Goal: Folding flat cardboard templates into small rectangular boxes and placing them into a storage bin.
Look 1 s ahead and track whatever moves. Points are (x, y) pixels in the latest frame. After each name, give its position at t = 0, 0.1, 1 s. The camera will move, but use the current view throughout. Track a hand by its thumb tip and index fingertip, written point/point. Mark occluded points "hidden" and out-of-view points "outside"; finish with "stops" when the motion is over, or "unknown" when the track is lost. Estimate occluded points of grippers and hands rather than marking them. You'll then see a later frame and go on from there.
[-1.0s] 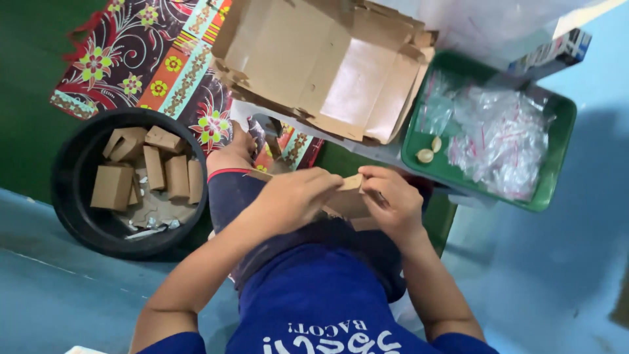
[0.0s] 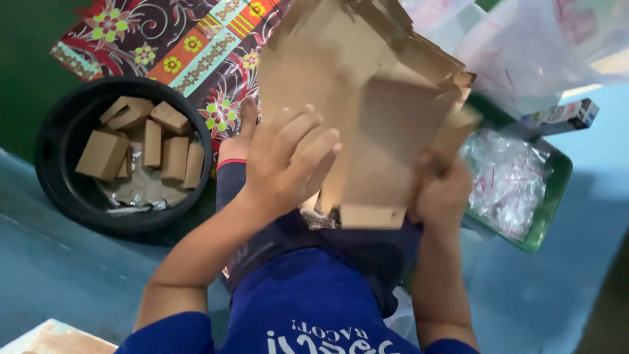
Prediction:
flat brown cardboard box template: (362, 143) (386, 86) (381, 98)
left hand: (338, 145)/(341, 129) (343, 158)/(341, 142) (337, 87)/(302, 109)
right hand: (428, 159)/(433, 149) (454, 122)/(461, 119) (411, 161)/(427, 144)

